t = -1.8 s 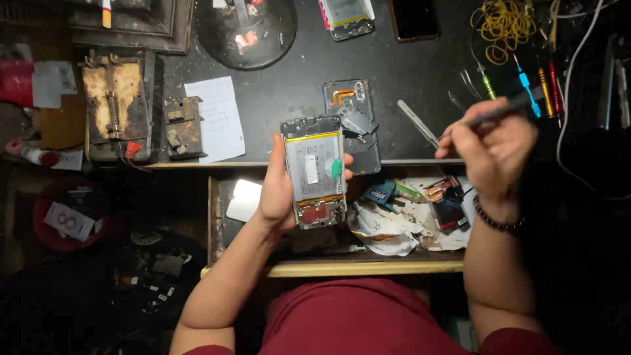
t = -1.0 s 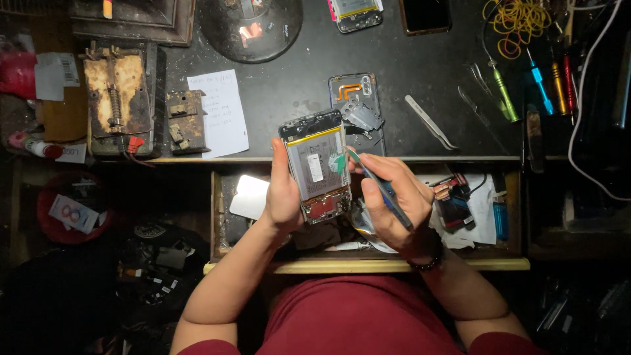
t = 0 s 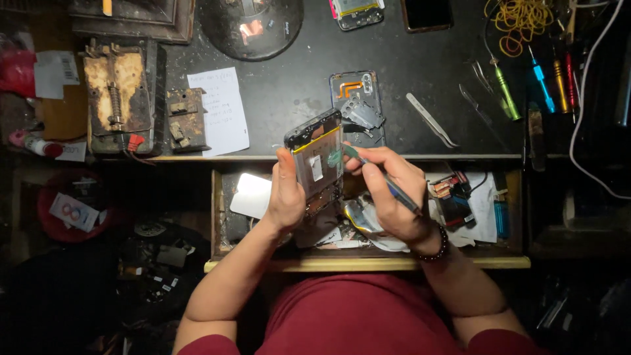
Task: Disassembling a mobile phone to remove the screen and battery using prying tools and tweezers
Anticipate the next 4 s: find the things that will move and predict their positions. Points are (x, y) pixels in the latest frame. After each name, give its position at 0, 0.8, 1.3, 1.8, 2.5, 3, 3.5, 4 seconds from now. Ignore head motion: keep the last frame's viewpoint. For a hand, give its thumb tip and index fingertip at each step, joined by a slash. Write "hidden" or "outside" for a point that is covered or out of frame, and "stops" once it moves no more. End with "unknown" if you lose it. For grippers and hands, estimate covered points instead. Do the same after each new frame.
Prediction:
blue-handled prying tool: (385, 182) (380, 190) (397, 180) (394, 189) (383, 198) (395, 176) (394, 171) (378, 198)
left hand: (277, 150)/(333, 135) (282, 142)/(344, 139) (287, 150)/(355, 153) (284, 149)/(354, 165) (284, 158)/(299, 137) (281, 141)/(353, 167) (277, 130)/(350, 165) (292, 165)/(288, 136)
right hand: (368, 165)/(356, 155) (366, 171)/(353, 163) (376, 167)/(358, 165) (375, 173)/(361, 169) (369, 173)/(357, 168) (379, 166)/(358, 162) stops

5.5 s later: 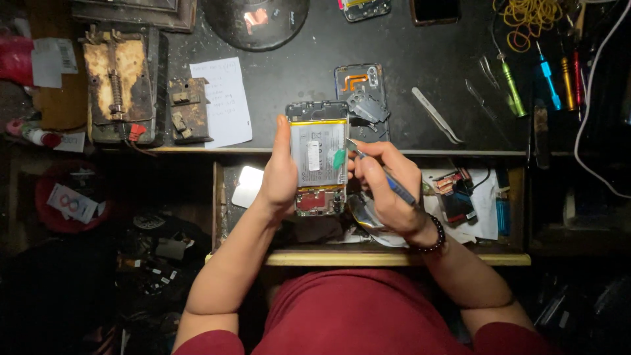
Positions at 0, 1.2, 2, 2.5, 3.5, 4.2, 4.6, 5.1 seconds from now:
blue-handled prying tool: (385, 176) (396, 185) (396, 173) (394, 168) (393, 164) (392, 163) (392, 164) (378, 199)
left hand: (283, 120)/(351, 145) (289, 146)/(308, 131) (285, 121)/(353, 156) (281, 118)/(348, 156) (284, 115)/(348, 155) (283, 113)/(347, 155) (282, 115)/(347, 154) (277, 116)/(348, 143)
right hand: (370, 161)/(356, 156) (377, 171)/(364, 171) (375, 165)/(361, 168) (377, 161)/(360, 165) (377, 158)/(360, 162) (376, 158)/(359, 163) (376, 158)/(358, 164) (365, 178)/(354, 172)

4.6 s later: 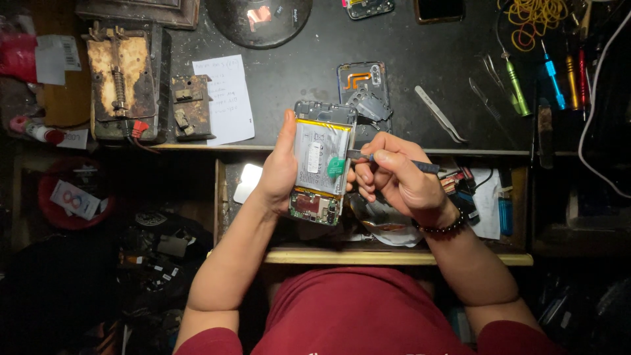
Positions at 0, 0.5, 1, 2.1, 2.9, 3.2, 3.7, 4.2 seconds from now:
opened phone chassis: (321, 163) (318, 158) (317, 156) (316, 154) (314, 154) (315, 155) (325, 139) (314, 137)
silver phone battery with yellow edges: (320, 158) (318, 154) (317, 152) (315, 150) (313, 150) (314, 151) (321, 138) (308, 137)
blue-handled prying tool: (394, 162) (380, 197) (376, 196) (388, 176) (384, 173) (385, 174) (386, 188) (373, 191)
left hand: (285, 112)/(349, 152) (279, 113)/(350, 140) (276, 121)/(350, 137) (275, 114)/(346, 136) (275, 112)/(345, 136) (275, 111)/(343, 136) (275, 127)/(300, 102) (337, 164)/(290, 96)
right hand: (378, 156)/(361, 161) (367, 176)/(356, 170) (361, 179)/(355, 171) (366, 167)/(356, 172) (366, 165)/(355, 172) (366, 165)/(356, 174) (371, 167)/(360, 161) (356, 174)/(343, 167)

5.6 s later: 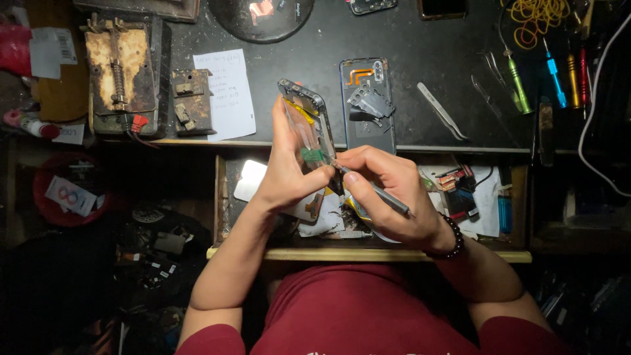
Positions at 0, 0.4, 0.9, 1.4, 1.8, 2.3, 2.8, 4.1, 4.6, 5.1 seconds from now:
blue-handled prying tool: (369, 187) (369, 191) (368, 189) (377, 182) (375, 200) (365, 180) (363, 174) (359, 175) (361, 177) (361, 170)
left hand: (329, 166)/(295, 88) (325, 168)/(300, 88) (326, 170)/(302, 88) (330, 166)/(304, 93) (325, 157)/(286, 80) (337, 164)/(295, 86) (325, 171)/(299, 93) (331, 166)/(298, 91) (342, 165)/(310, 91) (339, 169)/(313, 93)
right hand: (350, 172)/(340, 176) (347, 173)/(338, 180) (348, 175)/(337, 179) (354, 166)/(343, 173) (355, 182)/(346, 171) (348, 162)/(342, 176) (341, 154)/(351, 179) (342, 155)/(349, 171) (335, 159)/(351, 169) (346, 156)/(355, 176)

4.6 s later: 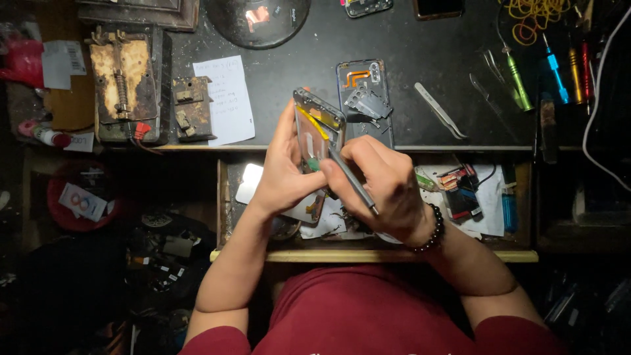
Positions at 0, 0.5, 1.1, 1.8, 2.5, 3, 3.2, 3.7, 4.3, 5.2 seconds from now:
opened phone chassis: (321, 141) (321, 143) (324, 146) (325, 145) (318, 141) (329, 143) (330, 142) (333, 143) (335, 141) (371, 128)
silver phone battery with yellow edges: (311, 143) (307, 144) (306, 144) (309, 141) (303, 135) (315, 139) (316, 138) (319, 137) (321, 138) (350, 123)
blue-handled prying tool: (351, 177) (353, 170) (355, 164) (353, 156) (482, 88) (468, 93) (464, 95) (461, 99) (460, 106) (460, 106)
left hand: (338, 166)/(304, 94) (335, 170)/(307, 96) (327, 173)/(311, 100) (330, 167)/(315, 101) (320, 152)/(297, 97) (331, 162)/(309, 93) (330, 161)/(311, 99) (329, 164)/(308, 99) (332, 158)/(314, 119) (352, 151)/(350, 88)
right hand: (328, 160)/(344, 169) (339, 157)/(349, 177) (337, 152)/(350, 170) (342, 143)/(356, 164) (476, 87)/(482, 84) (459, 89)/(464, 85) (455, 91)/(459, 82) (454, 95)/(459, 83) (390, 143)/(397, 97) (351, 162)/(351, 136)

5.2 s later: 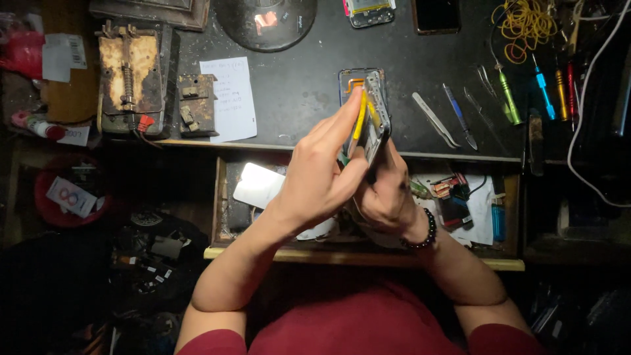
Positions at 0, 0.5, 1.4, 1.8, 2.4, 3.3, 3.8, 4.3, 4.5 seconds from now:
opened phone chassis: (375, 130) (374, 121) (375, 125) (389, 129) (381, 133) (434, 122) (409, 135) (402, 138) (402, 137)
silver phone battery with yellow edges: (356, 124) (357, 116) (350, 118) (335, 126) (323, 136) (271, 121) (284, 114) stops
left hand: (355, 152)/(358, 91) (356, 132)/(357, 86) (356, 120)/(351, 88) (338, 114)/(330, 137) (336, 119)/(337, 119) (270, 110)/(270, 103) (284, 100)/(278, 95) (284, 104)/(258, 93) (287, 103)/(262, 90)
right hand: (354, 163)/(355, 138) (348, 162)/(353, 135) (370, 158)/(370, 166) (386, 155)/(380, 139) (376, 136)/(371, 126) (434, 117)/(439, 104) (407, 133)/(417, 112) (400, 135)/(409, 112) (400, 136)/(409, 112)

